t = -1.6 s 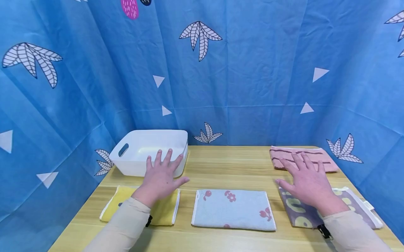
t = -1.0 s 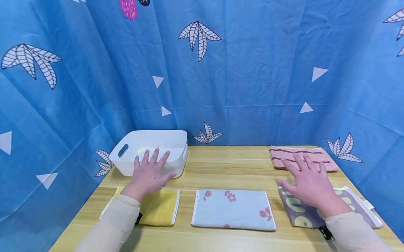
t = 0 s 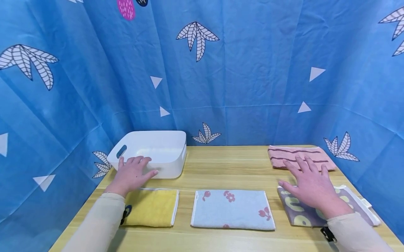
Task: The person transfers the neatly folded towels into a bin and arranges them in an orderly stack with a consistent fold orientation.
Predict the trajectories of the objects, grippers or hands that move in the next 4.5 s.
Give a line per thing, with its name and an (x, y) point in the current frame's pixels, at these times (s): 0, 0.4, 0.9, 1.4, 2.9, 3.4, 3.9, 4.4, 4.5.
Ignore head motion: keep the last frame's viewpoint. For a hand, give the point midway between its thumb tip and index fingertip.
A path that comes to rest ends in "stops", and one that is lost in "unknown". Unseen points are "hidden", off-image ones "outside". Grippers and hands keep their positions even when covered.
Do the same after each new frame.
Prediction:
white plastic bin: (150, 153) (149, 152) (149, 152) (149, 152) (166, 153) (171, 153) (175, 153) (180, 153) (181, 153)
left hand: (150, 165) (149, 168) (147, 167) (149, 167) (168, 169) (174, 169) (178, 169) (184, 168) (185, 169)

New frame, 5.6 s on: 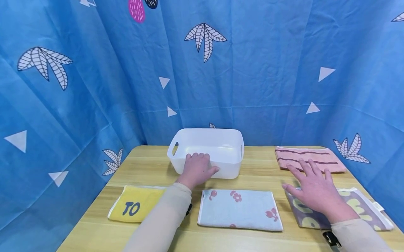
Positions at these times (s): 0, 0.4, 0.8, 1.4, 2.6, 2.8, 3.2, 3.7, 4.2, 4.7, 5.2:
white plastic bin: (206, 153) (212, 152) (218, 152) (231, 151) (235, 150) stops
left hand: (211, 168) (217, 168) (224, 168) (237, 167) (240, 165) (240, 165) (237, 162) (220, 166) (209, 181) (202, 194) (201, 202)

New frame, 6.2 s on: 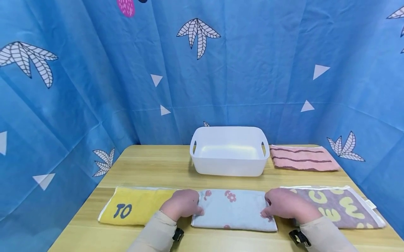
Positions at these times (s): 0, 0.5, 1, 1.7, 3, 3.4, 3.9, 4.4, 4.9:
light blue floral towel: (234, 210) (234, 210) (232, 208) (232, 200) (232, 183) (233, 176) (232, 163) (230, 155) (229, 144)
left hand: (195, 213) (195, 213) (193, 210) (193, 202) (192, 187) (192, 178) (192, 165) (192, 157) (194, 143)
right hand: (264, 214) (263, 213) (263, 209) (264, 201) (265, 185) (264, 178) (263, 165) (261, 156) (259, 145)

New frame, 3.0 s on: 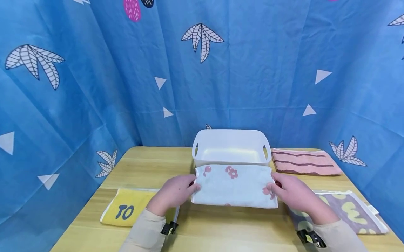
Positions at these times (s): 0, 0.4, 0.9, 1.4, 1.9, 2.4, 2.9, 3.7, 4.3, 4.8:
light blue floral towel: (234, 185) (235, 178) (234, 166) (232, 157) (231, 146) (230, 140) (230, 140) (231, 147) (232, 156) (232, 156)
left hand: (195, 188) (194, 179) (194, 167) (194, 159) (197, 145) (196, 139) (198, 139) (200, 143) stops
right hand: (267, 187) (266, 180) (265, 168) (264, 159) (261, 148) (259, 141) (256, 140) (255, 140) (258, 140) (263, 141)

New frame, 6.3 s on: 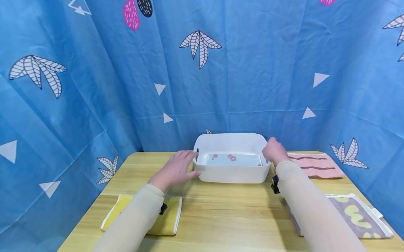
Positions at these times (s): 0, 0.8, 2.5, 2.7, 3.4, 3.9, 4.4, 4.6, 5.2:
yellow towel with TO lettering: (143, 215) (143, 215) (152, 211) (156, 211) (180, 211) (193, 211) (213, 209) (217, 208) (233, 206)
left hand: (196, 164) (168, 192) (168, 209) (172, 209) unknown

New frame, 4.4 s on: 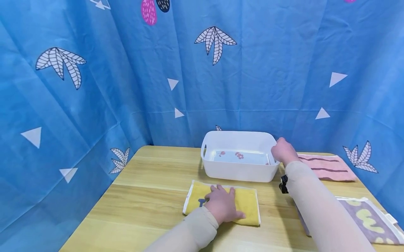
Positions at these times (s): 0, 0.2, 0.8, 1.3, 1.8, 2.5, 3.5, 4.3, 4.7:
yellow towel with TO lettering: (223, 203) (227, 203) (242, 202) (242, 201) (241, 202) stops
left hand: (238, 203) (243, 202) (258, 201) (257, 200) (252, 197) (221, 179) (201, 194) (203, 204) (204, 205)
right hand: (276, 147) (276, 147) (277, 146) (276, 146) (275, 148) (280, 157) (273, 196) (271, 207) (270, 208)

